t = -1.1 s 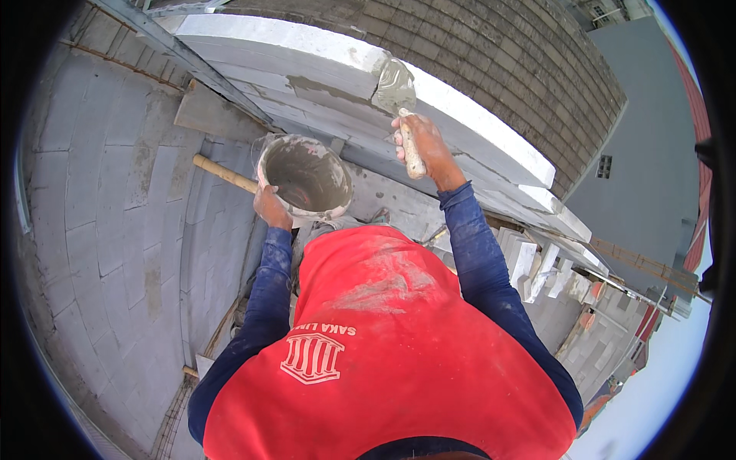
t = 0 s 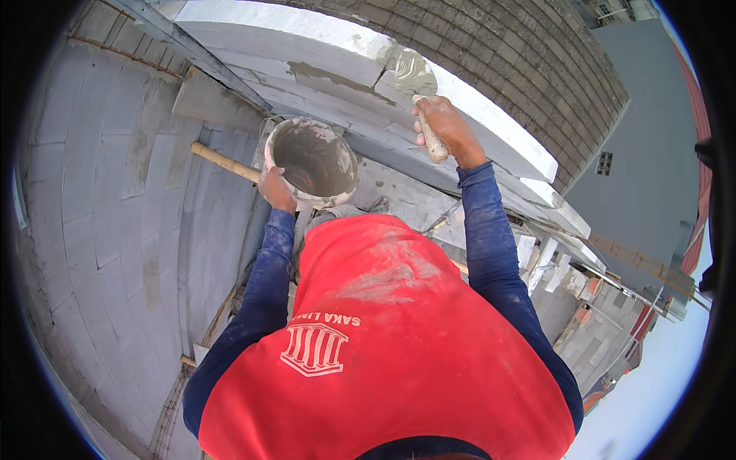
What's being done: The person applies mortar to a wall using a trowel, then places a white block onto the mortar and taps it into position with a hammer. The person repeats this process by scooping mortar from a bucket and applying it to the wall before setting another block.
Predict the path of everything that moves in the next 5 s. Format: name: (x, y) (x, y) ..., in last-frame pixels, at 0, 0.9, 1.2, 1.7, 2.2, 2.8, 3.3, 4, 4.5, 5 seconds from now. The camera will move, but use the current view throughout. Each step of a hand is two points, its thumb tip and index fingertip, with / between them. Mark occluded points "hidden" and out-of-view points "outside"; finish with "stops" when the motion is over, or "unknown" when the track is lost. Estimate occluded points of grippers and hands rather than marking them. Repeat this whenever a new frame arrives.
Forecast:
mortar bucket: (312, 162) (311, 163) (311, 166) (319, 164) (351, 152) (320, 167) (309, 179) (317, 176) (321, 170) (330, 170)
wooden-handled trowel: (419, 92) (419, 108) (403, 107) (386, 130) (340, 161) (395, 116) (389, 114) (403, 94) (400, 95) (422, 110)
left hand: (279, 168)/(279, 165) (279, 175)/(278, 164) (278, 175)/(276, 163) (281, 175)/(280, 160) (306, 165)/(304, 142) (285, 174)/(282, 162) (274, 193)/(272, 185) (281, 186)/(280, 179) (283, 182)/(281, 175) (286, 180)/(282, 166)
right hand: (420, 98)/(417, 112) (418, 137)/(428, 133) (407, 132)/(415, 127) (397, 153)/(403, 143) (353, 169)/(351, 161) (397, 139)/(403, 129) (399, 135)/(404, 128) (410, 123)/(415, 120) (405, 120)/(410, 118) (425, 143)/(429, 136)

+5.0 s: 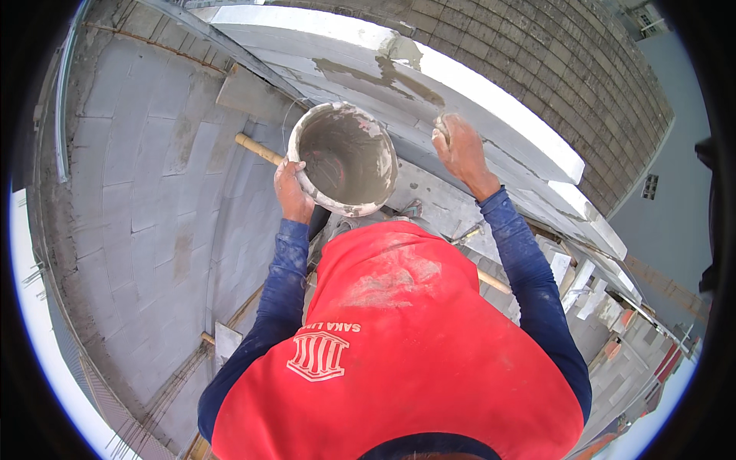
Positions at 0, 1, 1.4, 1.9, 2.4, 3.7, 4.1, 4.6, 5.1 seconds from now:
mortar bucket: (343, 159) (350, 175) (360, 173) (362, 139) (316, 166) (308, 199) (309, 206) stops
wooden-handled trowel: (432, 101) (323, 193) (359, 155) (337, 165) (475, 99) (448, 69) (446, 73) (431, 83) (438, 64)
left hand: (299, 164)/(297, 152) (304, 187)/(301, 156) (307, 182)/(304, 153) (307, 151)/(306, 123) (266, 179)/(266, 179) (280, 213)/(282, 213) (282, 216)/(283, 217) (287, 222)/(286, 220) (290, 215)/(290, 216)
right hand: (436, 134)/(440, 128) (355, 203)/(351, 192) (382, 159)/(381, 150) (366, 177)/(362, 166) (507, 111)/(498, 98) (474, 69)/(467, 61) (477, 72)/(469, 62) (456, 79)/(451, 75) (466, 65)/(463, 57)

